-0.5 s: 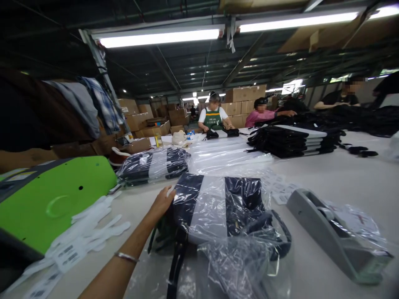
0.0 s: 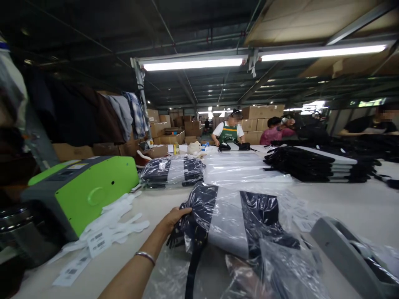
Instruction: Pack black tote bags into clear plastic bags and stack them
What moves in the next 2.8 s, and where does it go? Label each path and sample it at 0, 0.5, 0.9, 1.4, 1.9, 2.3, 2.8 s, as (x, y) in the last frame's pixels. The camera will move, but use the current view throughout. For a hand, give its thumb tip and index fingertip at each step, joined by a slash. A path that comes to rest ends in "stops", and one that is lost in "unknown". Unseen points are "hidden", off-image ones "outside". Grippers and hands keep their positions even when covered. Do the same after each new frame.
black tote bag in clear plastic bag: (229, 223) (225, 235) (227, 238) (221, 241) (221, 238) (228, 240) (223, 234)
left hand: (194, 207)/(192, 211) (188, 213)/(185, 218) (192, 223)/(191, 231) (197, 196)/(192, 186) (200, 199)/(194, 191) (204, 199)/(198, 190) (181, 247)/(180, 230)

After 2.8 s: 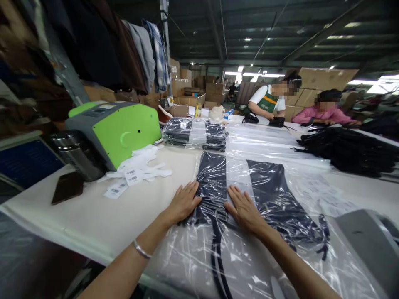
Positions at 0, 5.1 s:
left hand: (200, 199)/(199, 186) (197, 238)/(203, 220)
right hand: (224, 206)/(226, 190) (293, 227)/(301, 214)

